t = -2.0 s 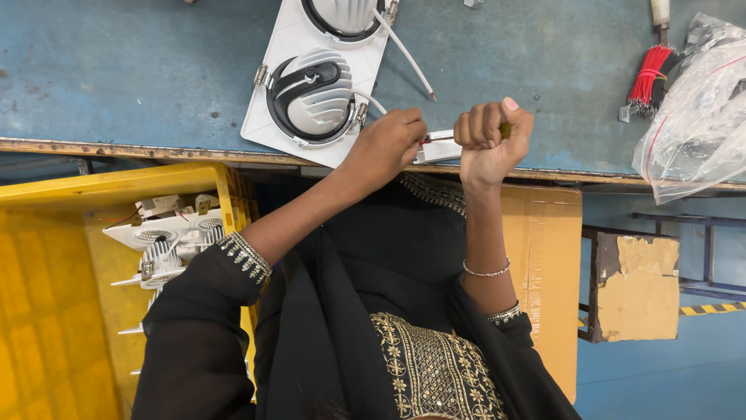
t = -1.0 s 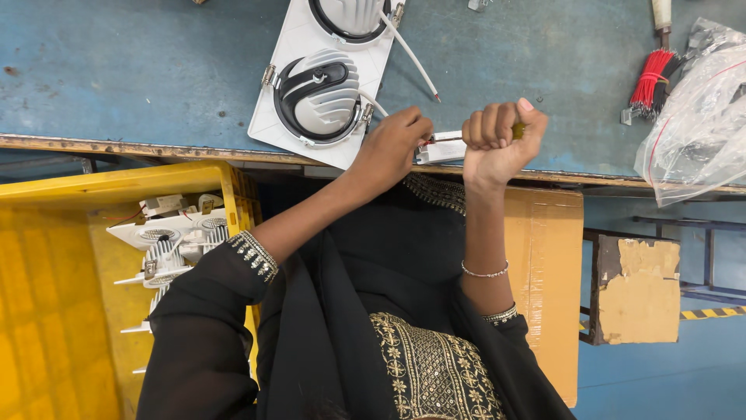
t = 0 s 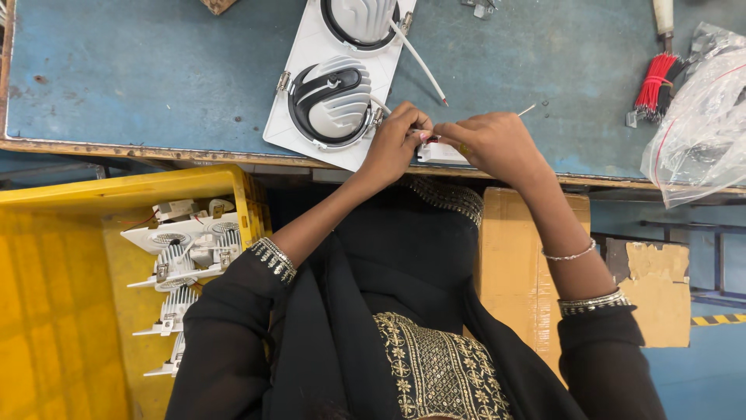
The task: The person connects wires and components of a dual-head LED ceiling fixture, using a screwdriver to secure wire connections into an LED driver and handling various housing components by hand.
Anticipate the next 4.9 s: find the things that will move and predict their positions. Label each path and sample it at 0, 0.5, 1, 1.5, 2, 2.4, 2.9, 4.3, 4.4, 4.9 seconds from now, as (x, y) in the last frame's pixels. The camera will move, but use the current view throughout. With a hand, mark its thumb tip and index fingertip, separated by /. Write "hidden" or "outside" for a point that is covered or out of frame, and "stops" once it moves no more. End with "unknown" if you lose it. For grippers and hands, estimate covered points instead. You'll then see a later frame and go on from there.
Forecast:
yellow-handled screwdriver: (490, 134) (487, 128) (517, 95) (482, 134) (478, 131) stops
right hand: (449, 140)/(442, 131) (451, 141)/(442, 135) (502, 92)/(494, 103) (538, 101)/(513, 146) (521, 98)/(506, 142) (514, 97)/(502, 138) (508, 96)/(501, 137) (513, 103)/(504, 140) stops

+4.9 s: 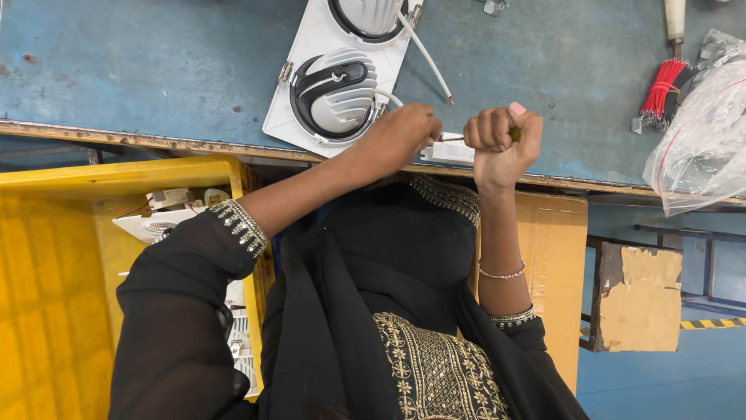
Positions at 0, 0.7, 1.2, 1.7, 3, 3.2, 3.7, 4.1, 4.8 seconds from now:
yellow-handled screwdriver: (483, 138) (483, 137) (481, 128) (539, 107) (556, 87) stops
white LED driver box: (452, 150) (452, 150) (452, 150) (452, 150) (456, 146) (454, 149) (464, 148) (459, 146) (492, 145)
small gray terminal cover: (492, 7) (492, 7) (492, 7) (492, 7) (454, 134) (452, 139) (460, 140) (468, 142) (483, 145)
left hand: (431, 142)/(432, 137) (429, 145)/(431, 139) (432, 141)/(433, 138) (430, 146)/(433, 137) (439, 164)/(436, 138) (439, 163)/(436, 139) (445, 163)/(441, 139) (450, 163)/(446, 140) (450, 148)/(450, 127)
right hand: (521, 108)/(511, 144) (522, 108)/(511, 146) (518, 93)/(507, 134) (529, 80)/(530, 106) (445, 148)/(450, 119) (443, 153)/(444, 130) (456, 154)/(452, 130) (447, 148)/(444, 129) (452, 156)/(463, 131)

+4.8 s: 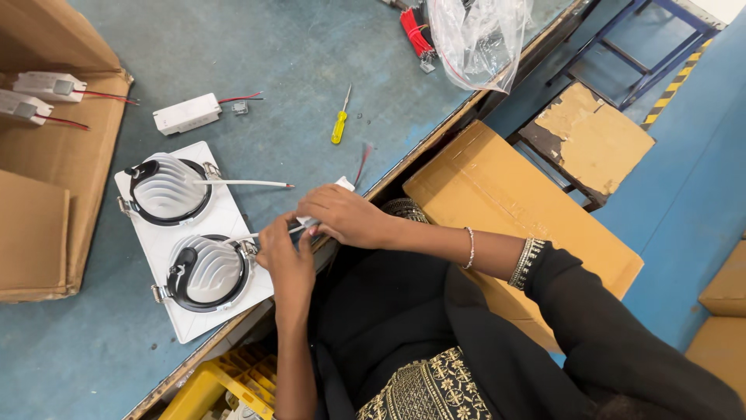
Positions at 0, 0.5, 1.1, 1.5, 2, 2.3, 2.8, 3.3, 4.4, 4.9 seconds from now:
white dual-head LED ceiling fixture: (189, 236) (189, 236) (189, 236) (189, 236) (189, 236) (180, 234) (149, 226) (145, 240) stops
white LED driver box: (326, 201) (323, 202) (321, 197) (268, 183) (146, 225) (126, 240) stops
small gray terminal cover: (307, 219) (304, 217) (299, 215) (240, 213) (164, 210) (149, 231) stops
left hand: (309, 228)/(296, 215) (301, 227)/(293, 219) (300, 226)/(290, 217) (266, 218)/(249, 211) (190, 245)/(138, 250) (219, 241)/(156, 252) (174, 249)/(114, 244) (221, 228)/(192, 205) (249, 215)/(246, 206) (246, 219)/(243, 209)
right hand: (314, 232)/(301, 214) (308, 229)/(303, 211) (309, 226)/(296, 209) (261, 218)/(267, 177) (194, 210)/(166, 190) (209, 214)/(196, 195) (253, 187)/(239, 177) (252, 189)/(244, 183) (260, 209)/(255, 199) (257, 203)/(255, 199)

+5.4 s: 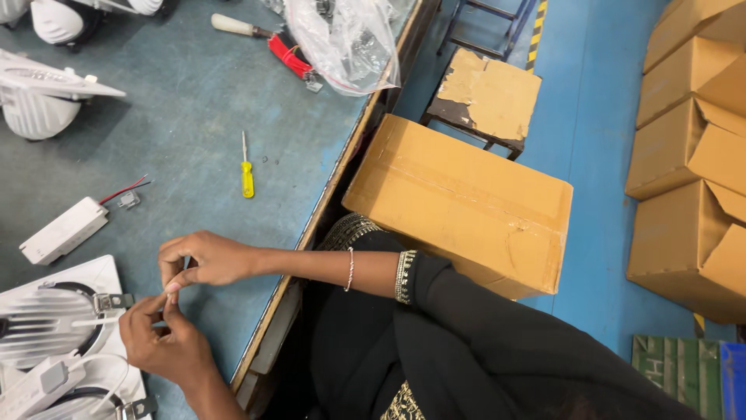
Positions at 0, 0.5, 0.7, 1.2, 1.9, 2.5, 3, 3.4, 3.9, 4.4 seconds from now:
left hand: (172, 297)/(170, 302) (168, 295)/(169, 305) (164, 293)/(163, 306) (156, 297)/(155, 308) (159, 295)/(158, 297) (168, 288)/(162, 289) (161, 293)/(156, 297) (161, 293)/(158, 296) (161, 291)/(157, 291) (165, 290)/(158, 286)
right hand: (173, 294)/(172, 288) (164, 296)/(166, 295) (159, 294)/(156, 296) (168, 285)/(159, 292) (177, 269)/(175, 270) (164, 291)/(162, 282) (167, 295)/(163, 286) (167, 289)/(173, 280) (164, 292)/(164, 284) (166, 285)/(173, 282)

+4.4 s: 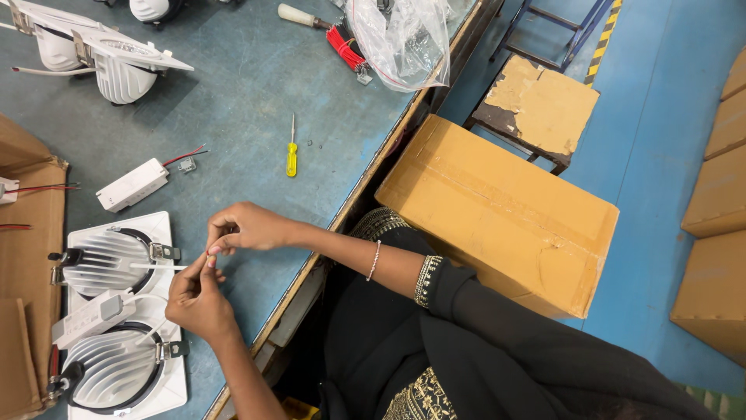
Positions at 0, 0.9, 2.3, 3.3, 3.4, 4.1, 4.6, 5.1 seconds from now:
yellow-handled screwdriver: (291, 148) (291, 148) (286, 165) (287, 227) (285, 229) (284, 236) (279, 241) (273, 245)
left hand: (210, 257)/(205, 253) (208, 262)/(206, 260) (226, 304)/(225, 301) (263, 289)/(261, 289) (264, 289)/(261, 288) (266, 288)/(263, 289) (264, 286)/(261, 287) (261, 283)/(261, 284)
right hand: (212, 253)/(218, 251) (197, 208)/(202, 207) (286, 191)/(271, 192) (248, 200)/(277, 229) (244, 205)/(276, 232) (235, 219)/(275, 241) (227, 226)/(268, 245) (232, 232)/(265, 246)

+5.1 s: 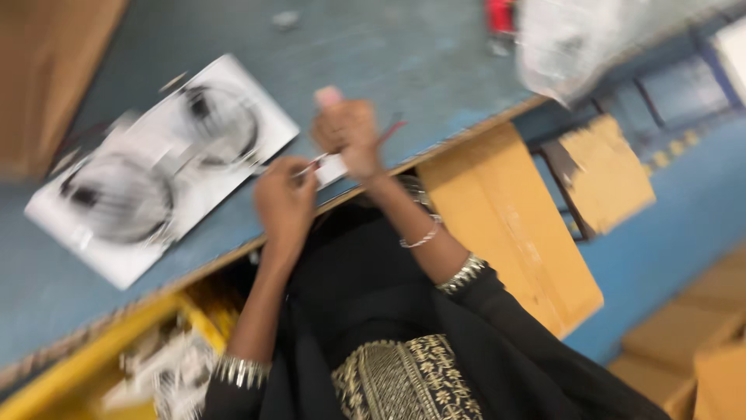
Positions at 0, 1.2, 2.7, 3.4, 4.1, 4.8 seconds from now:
right hand: (338, 100)/(351, 137) (319, 99)/(339, 144) (365, 87)/(380, 134) (347, 92)/(368, 136) (330, 99)/(356, 138) (322, 101)/(352, 140)

